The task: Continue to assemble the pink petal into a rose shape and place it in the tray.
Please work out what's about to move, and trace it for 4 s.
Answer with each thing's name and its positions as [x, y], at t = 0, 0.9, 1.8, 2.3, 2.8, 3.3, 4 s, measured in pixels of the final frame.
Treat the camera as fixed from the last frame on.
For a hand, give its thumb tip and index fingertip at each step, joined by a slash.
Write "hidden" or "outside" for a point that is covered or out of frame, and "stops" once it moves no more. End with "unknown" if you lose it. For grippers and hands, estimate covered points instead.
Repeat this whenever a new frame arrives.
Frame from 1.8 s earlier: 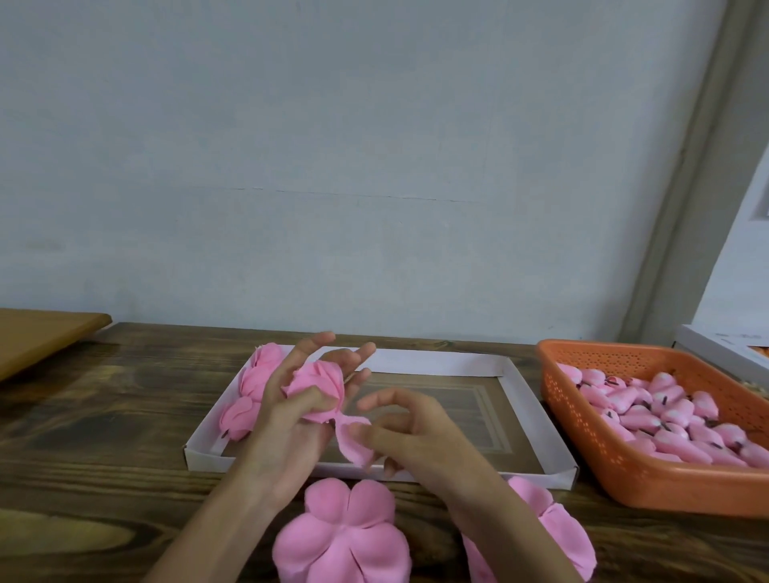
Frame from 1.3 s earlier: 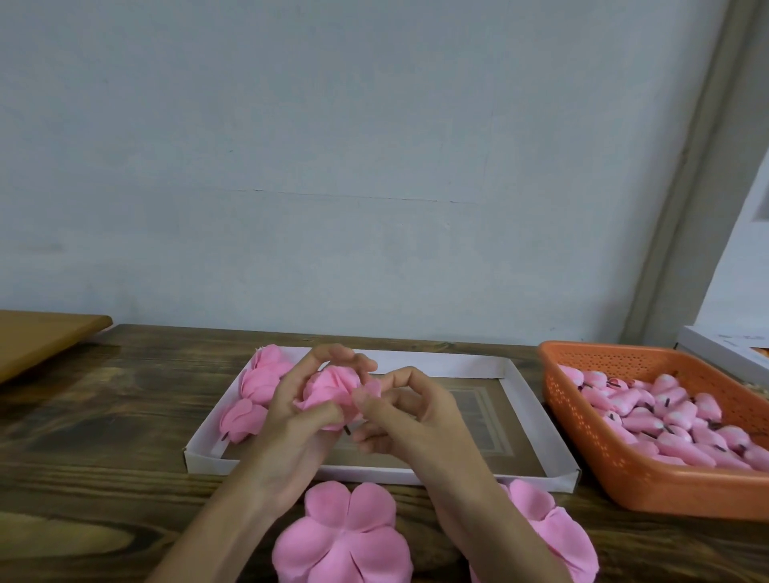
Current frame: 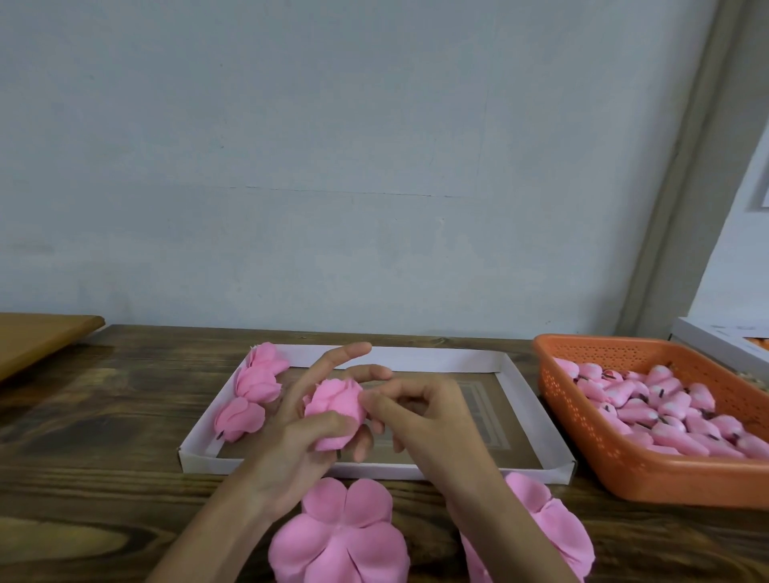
left hand: [359, 429]/[375, 352] [363, 433]/[383, 356] [362, 438]/[391, 362] [365, 434]/[386, 361] [362, 430]/[385, 370] [355, 426]/[378, 371] [356, 433]/[383, 360]
right hand: [366, 396]/[361, 425] [374, 388]/[366, 402] [371, 395]/[368, 424] [382, 397]/[381, 410] [380, 401]/[396, 399] [369, 413]/[377, 400] [360, 420]/[381, 397]

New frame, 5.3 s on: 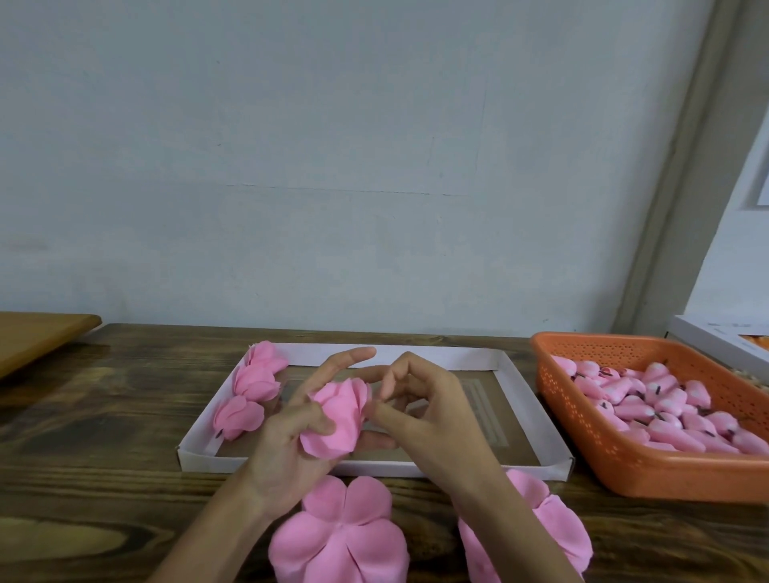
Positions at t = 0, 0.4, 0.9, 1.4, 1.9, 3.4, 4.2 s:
pink foam rose: [335, 416] [334, 417] [335, 415] [339, 416] [337, 417] [337, 410] [333, 439]
left hand: [344, 427]/[381, 352] [358, 432]/[378, 350] [355, 424]/[375, 357] [365, 428]/[376, 365] [367, 427]/[373, 358] [372, 414]/[356, 370] [366, 414]/[364, 374]
right hand: [373, 413]/[385, 407] [375, 409]/[356, 407] [370, 409]/[366, 393] [376, 417]/[366, 402] [373, 418]/[356, 416] [345, 445]/[331, 378] [329, 477]/[321, 405]

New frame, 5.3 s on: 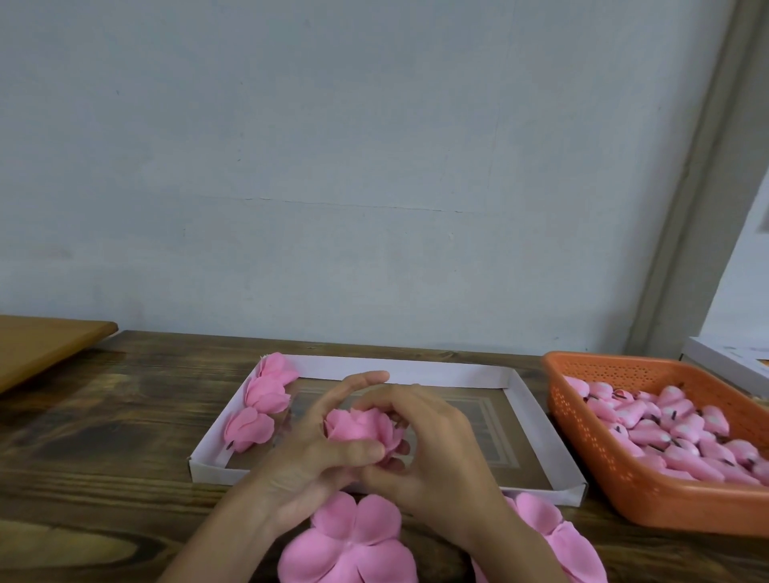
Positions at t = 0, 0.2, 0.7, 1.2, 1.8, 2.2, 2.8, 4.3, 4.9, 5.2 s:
pink foam rose: [362, 433] [363, 432] [361, 437] [353, 430] [333, 423] [343, 423] [368, 391] [338, 400] [355, 424] [354, 422]
left hand: [392, 463]/[392, 382] [400, 460]/[395, 384] [395, 483]/[395, 391] [397, 453]/[378, 378] [369, 390]/[334, 400] [361, 373]/[360, 364] [377, 386]/[390, 389] [383, 409]/[367, 394] [375, 420]/[404, 448] [383, 439]/[383, 400]
right hand: [356, 462]/[356, 413] [351, 468]/[351, 417] [355, 461]/[355, 416] [338, 490]/[346, 418] [326, 452]/[345, 419] [340, 443]/[348, 419] [366, 412]/[382, 400] [369, 419]/[363, 393] [351, 433]/[350, 413] [356, 433]/[355, 408]

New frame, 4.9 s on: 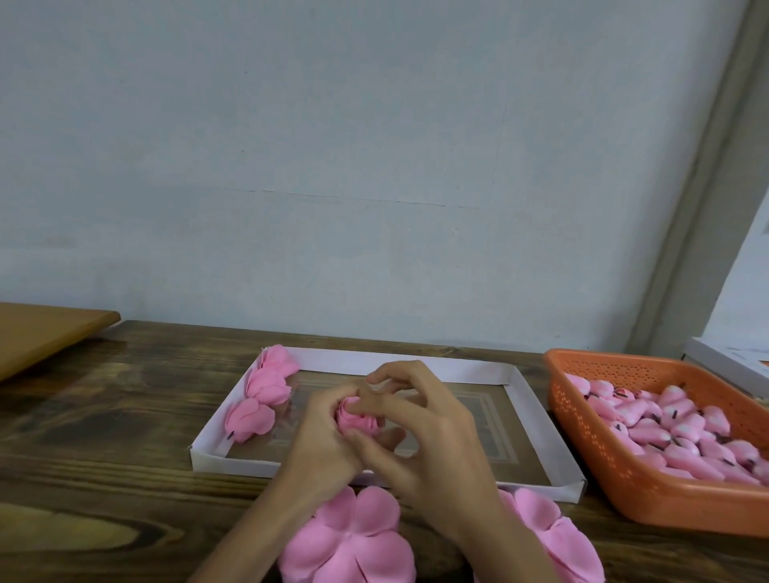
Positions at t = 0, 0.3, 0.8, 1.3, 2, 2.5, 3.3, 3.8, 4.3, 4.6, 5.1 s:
pink foam rose: [356, 416] [355, 414] [341, 410] [324, 406] [335, 396] [332, 400] [325, 396] [342, 411] [308, 398] [322, 402] [322, 409]
left hand: [375, 413]/[404, 441] [383, 432]/[384, 393] [388, 413]/[366, 420] [372, 378]/[362, 386] [383, 391]/[364, 396] [392, 397]/[384, 407] [380, 390]/[368, 412] [353, 422]/[366, 397] [356, 379]/[351, 384] [363, 379]/[366, 387] [371, 388]/[359, 414]
right hand: [351, 425]/[351, 405] [356, 425]/[356, 400] [356, 429]/[361, 388] [327, 442]/[342, 407] [347, 424]/[357, 402] [343, 423]/[344, 397] [342, 426]/[345, 419] [341, 423]/[345, 404] [329, 432]/[345, 400] [323, 442]/[338, 406] [342, 427]/[333, 419]

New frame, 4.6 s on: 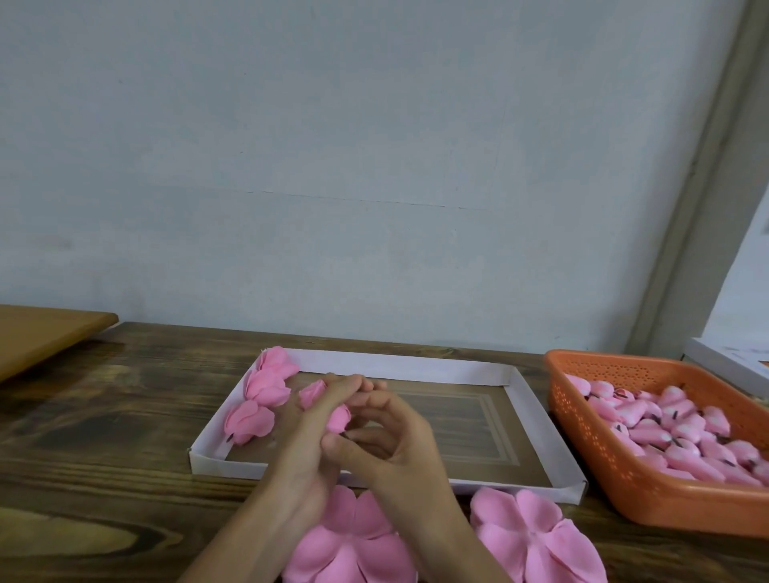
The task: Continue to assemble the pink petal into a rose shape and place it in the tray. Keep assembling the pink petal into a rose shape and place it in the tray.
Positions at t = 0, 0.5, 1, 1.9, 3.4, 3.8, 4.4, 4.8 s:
pink foam rose: [323, 405] [322, 412] [320, 402] [238, 440] [220, 438] stops
pink five-lobed petal sheet: [348, 537] [348, 537] [348, 537] [348, 537] [348, 535] [349, 537] [347, 525] [351, 491]
pink foam bud: hidden hidden hidden hidden hidden hidden [598, 388] [531, 340]
left hand: [363, 381]/[366, 389] [372, 390]/[360, 417] [363, 370]/[369, 385] [247, 440]/[260, 423] [347, 506]/[348, 491] [344, 499]/[347, 482] [345, 481]/[337, 472] [336, 441]/[326, 446]
right hand: [324, 445]/[339, 408] [343, 430]/[333, 422] [336, 424]/[335, 404] [283, 412]/[288, 422] [634, 443]/[611, 438] [601, 413]/[591, 432] [599, 410]/[591, 385] [527, 362]/[517, 345]

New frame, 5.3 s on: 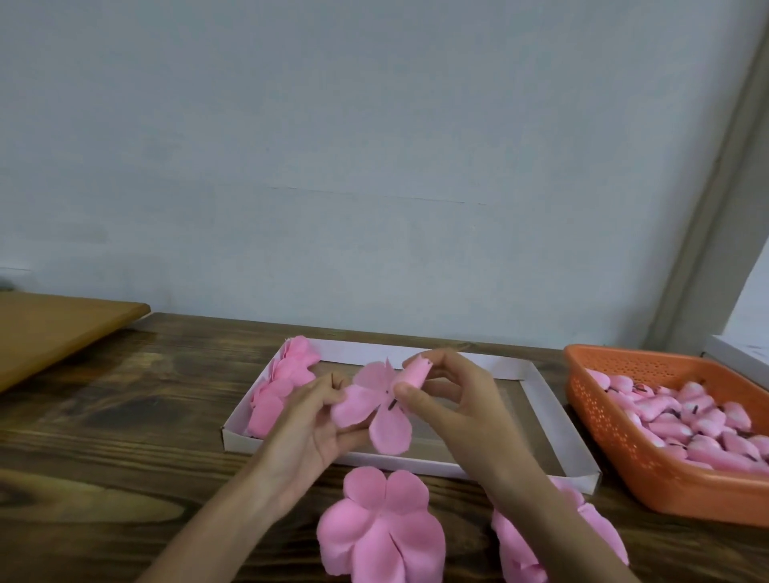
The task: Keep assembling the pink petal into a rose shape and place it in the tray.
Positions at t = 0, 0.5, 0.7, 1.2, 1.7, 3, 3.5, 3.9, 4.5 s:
pink five-lobed petal sheet: [382, 403] [383, 422] [388, 434] [380, 435] [384, 438] [387, 453] [393, 442] [385, 451] [395, 462]
pink foam bud: [412, 376] [409, 411] [419, 399] [412, 408] [409, 416] [408, 421] [423, 414] [409, 431] [416, 428]
left hand: [352, 392]/[348, 396] [386, 415]/[377, 388] [389, 423]/[379, 394] [383, 408]/[385, 408] [389, 412]/[389, 409] [409, 423]/[417, 402] [390, 428]/[375, 401] [380, 411]/[380, 403] [411, 427]/[414, 407]
right hand: [399, 386]/[405, 378] [397, 426]/[406, 408] [410, 415]/[418, 391] [402, 425]/[408, 397] [402, 432]/[404, 404] [394, 436]/[420, 404] [405, 424]/[424, 407] [385, 448]/[402, 417] [397, 436]/[402, 420]

